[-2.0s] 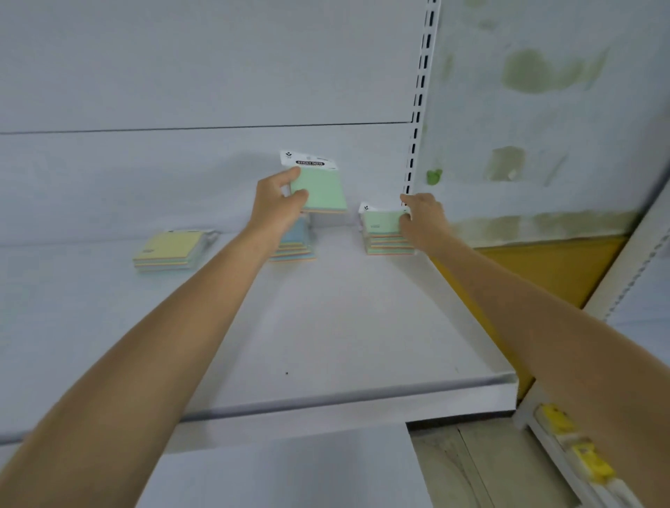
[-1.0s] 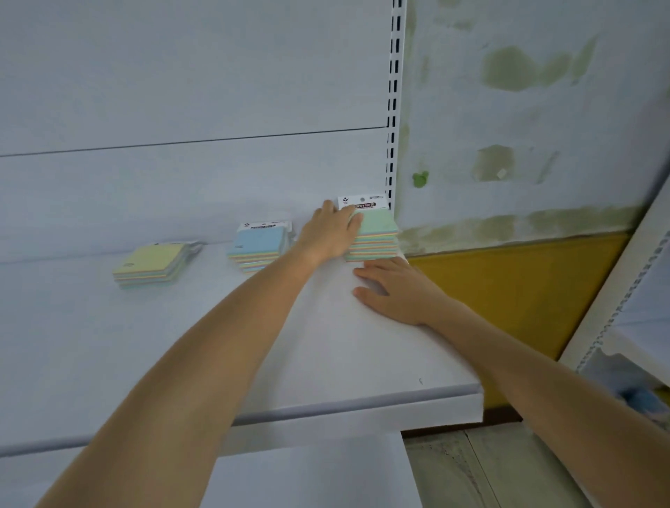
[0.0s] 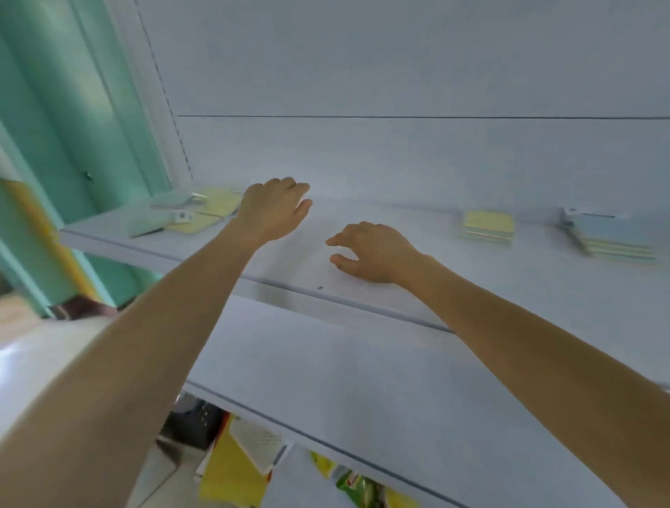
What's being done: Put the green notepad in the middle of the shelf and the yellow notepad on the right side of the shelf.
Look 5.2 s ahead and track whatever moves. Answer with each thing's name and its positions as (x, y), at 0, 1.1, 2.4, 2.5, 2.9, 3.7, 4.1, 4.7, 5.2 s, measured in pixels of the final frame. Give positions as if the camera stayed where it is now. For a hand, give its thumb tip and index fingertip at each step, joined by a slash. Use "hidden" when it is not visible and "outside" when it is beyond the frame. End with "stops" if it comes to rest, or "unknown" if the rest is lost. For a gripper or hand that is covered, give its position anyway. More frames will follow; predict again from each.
green notepad: (171, 199) (170, 196) (176, 166) (194, 164) (292, 181) (442, 171) (465, 169) outside outside
yellow notepad: (220, 204) (218, 205) (224, 199) (237, 199) (344, 218) (500, 208) (493, 214) stops
left hand: (308, 197)/(304, 183) (174, 196)/(174, 191) (171, 171)/(184, 155) (188, 166)/(201, 150) (277, 182)/(293, 164) (420, 167)/(430, 149) (446, 164)/(456, 145) outside outside
right hand: (329, 252)/(323, 234) (209, 188)/(216, 184) (242, 212)/(245, 199) (255, 212)/(263, 200) (364, 237)/(373, 221) (531, 224)/(525, 208) (512, 220)/(511, 210) outside outside

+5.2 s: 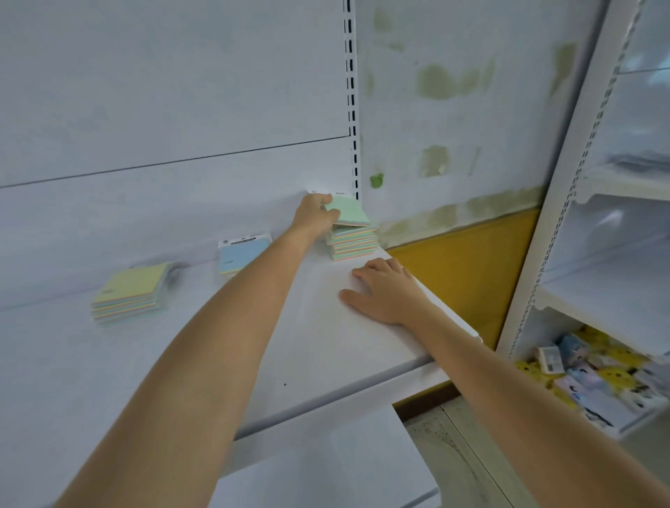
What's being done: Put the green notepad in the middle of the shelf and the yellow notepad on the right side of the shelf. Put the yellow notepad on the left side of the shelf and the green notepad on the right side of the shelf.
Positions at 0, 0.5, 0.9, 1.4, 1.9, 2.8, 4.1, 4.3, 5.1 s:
yellow notepad: outside outside outside outside outside outside outside (33, 281) (121, 275)
green notepad: outside outside outside outside outside outside (6, 397) (86, 367) (240, 229)
left hand: (336, 212)/(329, 199) (327, 216)/(321, 208) (215, 239)/(215, 228) outside outside outside outside (7, 284)/(14, 258) (159, 265)/(172, 251)
right hand: (341, 289)/(352, 273) (342, 289)/(358, 282) (254, 289)/(260, 272) outside outside outside (69, 397)/(87, 353) (149, 367)/(152, 327) (288, 234)/(277, 207)

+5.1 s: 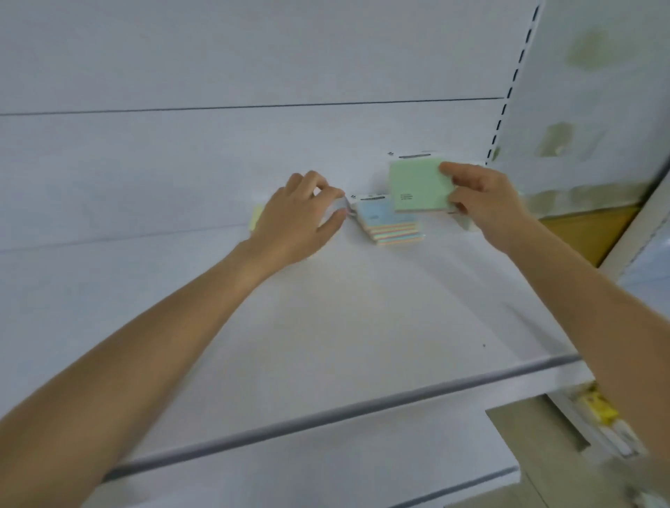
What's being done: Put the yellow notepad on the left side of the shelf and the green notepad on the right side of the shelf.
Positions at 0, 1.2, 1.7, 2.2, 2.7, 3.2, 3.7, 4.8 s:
green notepad: (419, 183) (480, 179) (485, 182) stops
yellow notepad: outside outside outside outside outside outside outside (205, 215)
green notepad: outside outside outside outside outside outside outside (315, 300)
left hand: (344, 210)/(334, 198) (491, 265)/(482, 244) (346, 294)/(341, 265) outside outside outside outside (190, 227)/(191, 187)
right hand: (454, 196)/(441, 166) (472, 200)/(470, 186) (334, 233)/(325, 206) outside outside outside outside (325, 328)/(338, 278)

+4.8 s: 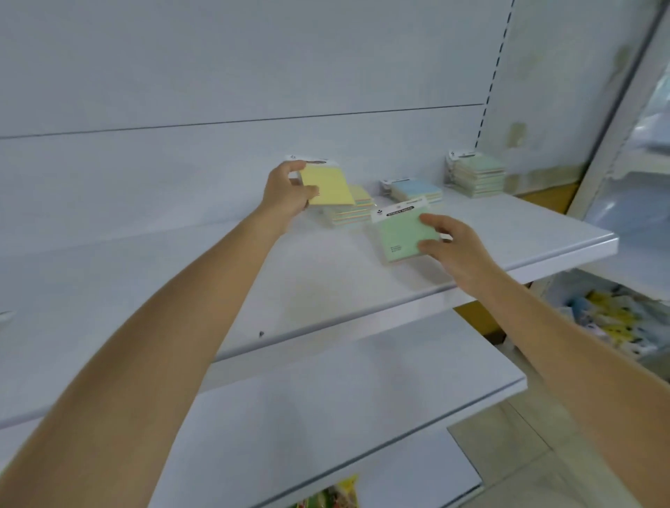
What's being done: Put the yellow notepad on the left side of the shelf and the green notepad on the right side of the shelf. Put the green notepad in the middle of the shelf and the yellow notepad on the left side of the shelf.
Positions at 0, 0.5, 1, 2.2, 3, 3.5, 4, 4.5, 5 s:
yellow notepad: (326, 184) (343, 182) (347, 187) stops
green notepad: (405, 231) (412, 192) (438, 161) (481, 159) stops
left hand: (318, 192)/(308, 168) (338, 180)/(327, 169) (373, 167)/(368, 156) (485, 210)/(475, 209) (262, 262)/(254, 250) outside outside outside outside
right hand: (419, 244)/(418, 217) (425, 200)/(423, 179) (449, 169)/(447, 150) (491, 157)/(490, 148) (276, 239)/(256, 219) outside outside outside outside

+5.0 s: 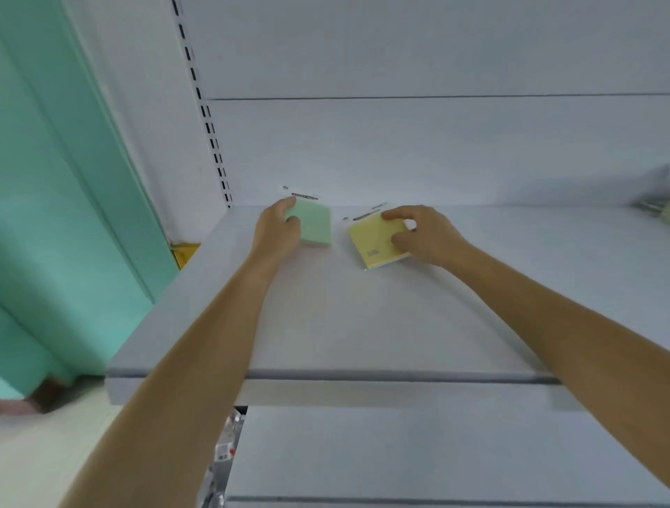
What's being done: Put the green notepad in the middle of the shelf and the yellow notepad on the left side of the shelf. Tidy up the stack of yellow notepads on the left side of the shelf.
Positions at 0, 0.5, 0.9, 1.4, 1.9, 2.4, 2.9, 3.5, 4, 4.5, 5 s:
green notepad: (310, 220) (458, 215) outside outside outside outside outside outside outside stops
yellow notepad: (377, 238) (554, 257) outside outside outside stops
left hand: (289, 220)/(291, 198) (434, 216)/(440, 191) outside/(656, 210) outside/(666, 172) outside outside outside outside outside outside outside
right hand: (397, 233)/(383, 210) (595, 260)/(569, 233) outside outside outside outside outside outside outside outside outside

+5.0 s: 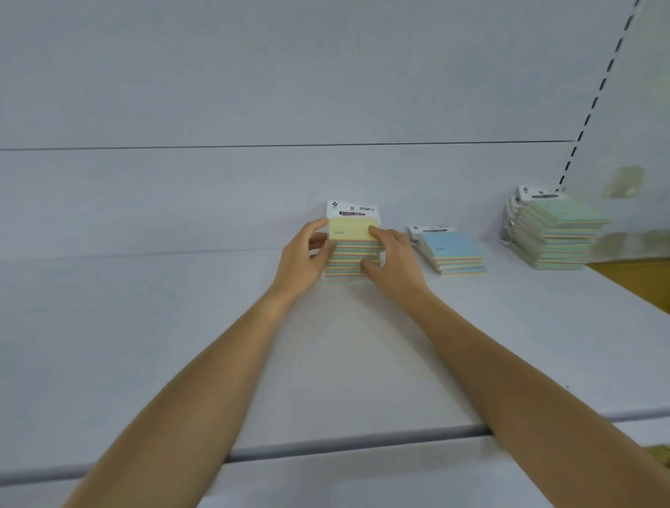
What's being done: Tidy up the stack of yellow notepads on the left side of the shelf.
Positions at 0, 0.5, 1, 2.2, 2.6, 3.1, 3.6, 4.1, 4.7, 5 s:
left hand: (332, 238)/(326, 218) (336, 247)/(328, 225) (342, 257)/(333, 236) (334, 227)/(343, 234) (348, 257)/(309, 220) (338, 275)/(327, 240) (339, 248)/(327, 240) (340, 252)/(336, 237) (328, 241)/(325, 243) (329, 242)/(327, 224)
right hand: (364, 259)/(372, 226) (366, 250)/(365, 227) (365, 258)/(371, 224) (365, 235)/(344, 240) (359, 263)/(385, 220) (362, 276)/(371, 240) (361, 259)/(377, 233) (363, 256)/(371, 264) (362, 264)/(374, 228) (370, 252)/(365, 241)

